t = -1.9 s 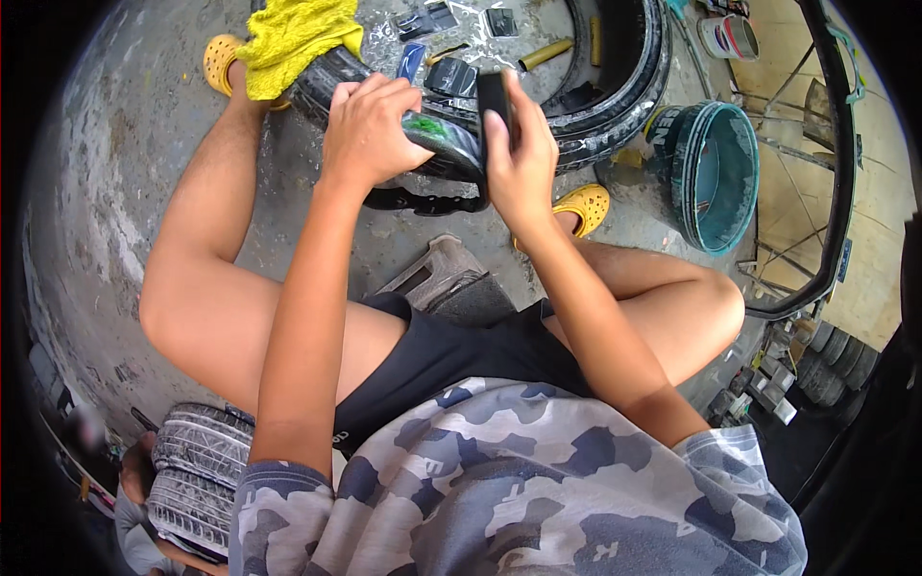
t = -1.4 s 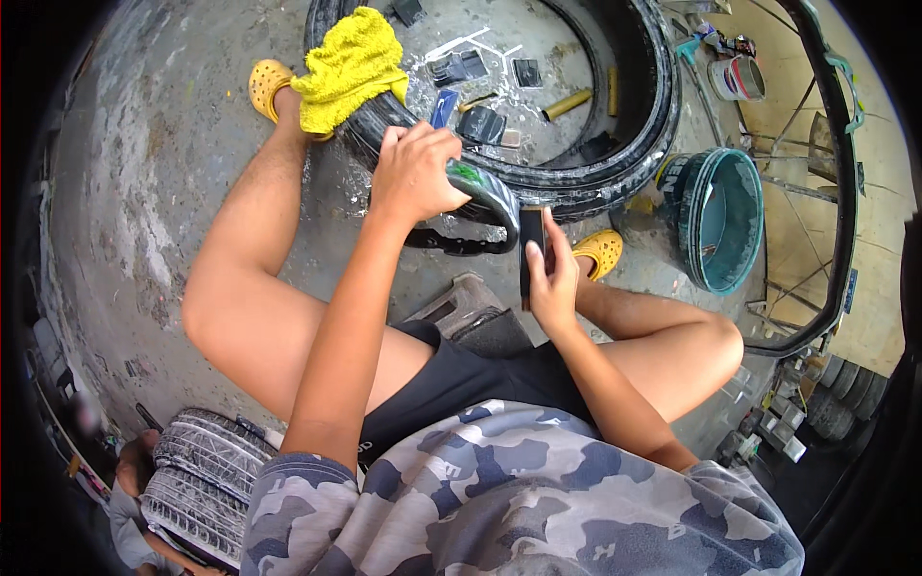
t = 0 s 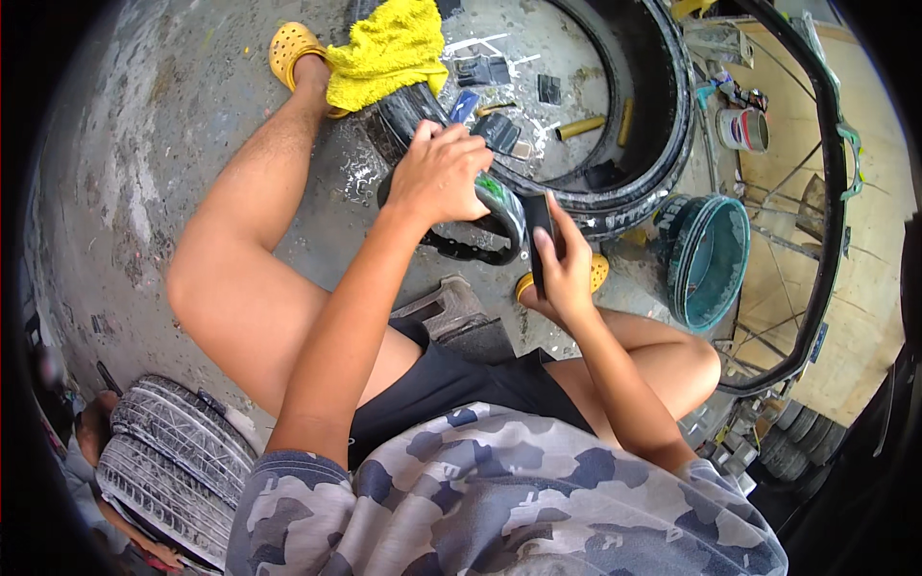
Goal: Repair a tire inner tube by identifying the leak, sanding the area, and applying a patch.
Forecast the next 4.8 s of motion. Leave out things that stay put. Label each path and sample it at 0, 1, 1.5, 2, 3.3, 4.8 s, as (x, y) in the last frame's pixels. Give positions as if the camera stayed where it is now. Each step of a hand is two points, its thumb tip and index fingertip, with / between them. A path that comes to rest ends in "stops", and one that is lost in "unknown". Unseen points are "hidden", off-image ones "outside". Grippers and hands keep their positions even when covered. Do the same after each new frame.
black ring-shaped part with green markings: (487, 202) (496, 212) (634, 132) (618, 124) (637, 145) (609, 137)
black sanding block: (540, 238) (748, 216) (663, 243) (721, 231) (655, 248) (625, 148)
left hand: (481, 195)/(476, 171) (479, 204)/(481, 173) (595, 115)/(599, 66) (602, 144)/(591, 102) (608, 181)/(575, 164) (604, 166)/(591, 170)
right hand: (536, 219)/(545, 185) (752, 207)/(748, 197) (663, 230)/(665, 225) (719, 227)/(715, 207) (645, 237)/(649, 230) (628, 163)/(652, 86)

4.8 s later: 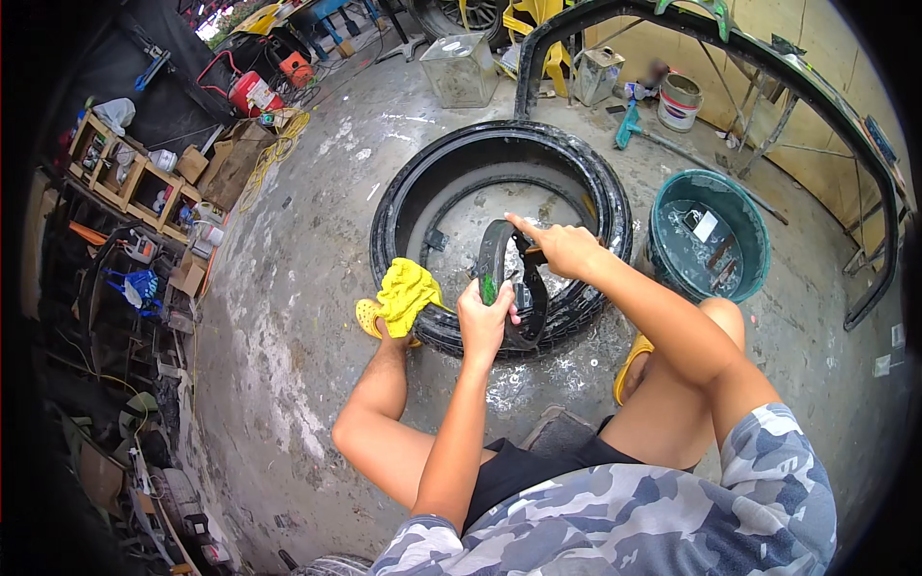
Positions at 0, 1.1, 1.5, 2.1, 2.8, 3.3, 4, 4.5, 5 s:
black ring-shaped part with green markings: (498, 266) (509, 292) (508, 288) (478, 289) (479, 288) (482, 286) (497, 319) (491, 332) (490, 346)
black sanding block: (534, 255) (538, 306) (542, 292) (524, 322) (512, 319) (517, 328) (525, 342) (541, 357) (580, 321)
left hand: (510, 282)/(507, 289) (520, 338)/(515, 339) (509, 333)/(504, 331) (490, 337)/(487, 341) (489, 340)/(485, 345) (490, 340)/(487, 347) (470, 367)/(464, 349) (453, 357)/(443, 336) (452, 350)/(444, 337)
right hand: (550, 259)/(507, 212) (547, 310)/(495, 277) (555, 287)/(505, 252) (551, 325)/(503, 265) (542, 324)/(486, 272) (538, 313)/(482, 281) (549, 338)/(485, 317) (571, 349)/(495, 330) (589, 323)/(553, 315)

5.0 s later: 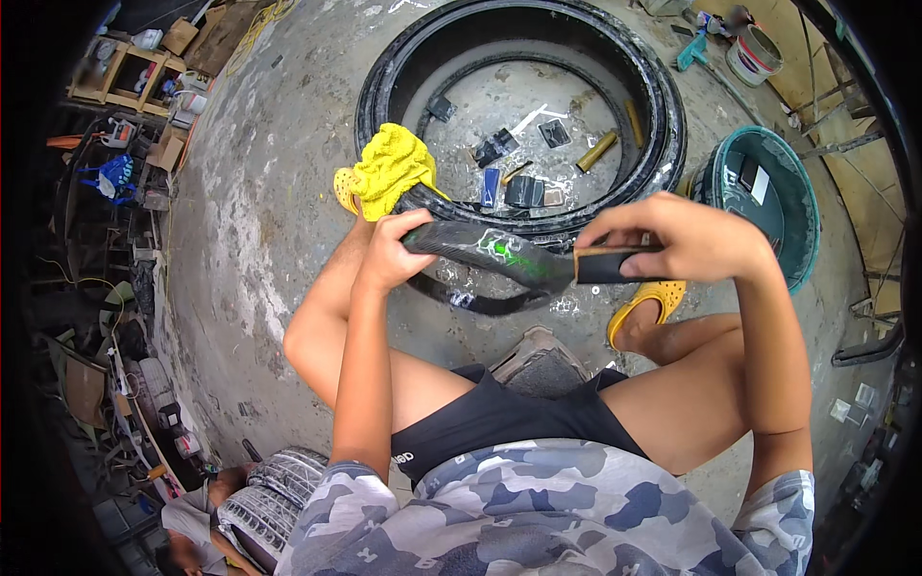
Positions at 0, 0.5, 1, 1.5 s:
black sanding block: (619, 265) (582, 236) (536, 253) (543, 262)
left hand: (438, 249)/(431, 231) (462, 231)/(449, 220) (475, 233)/(455, 225) (487, 245)/(472, 233)
right hand: (630, 271)/(587, 245) (576, 231)/(559, 201) (532, 243)/(536, 212) (533, 244)/(530, 214)

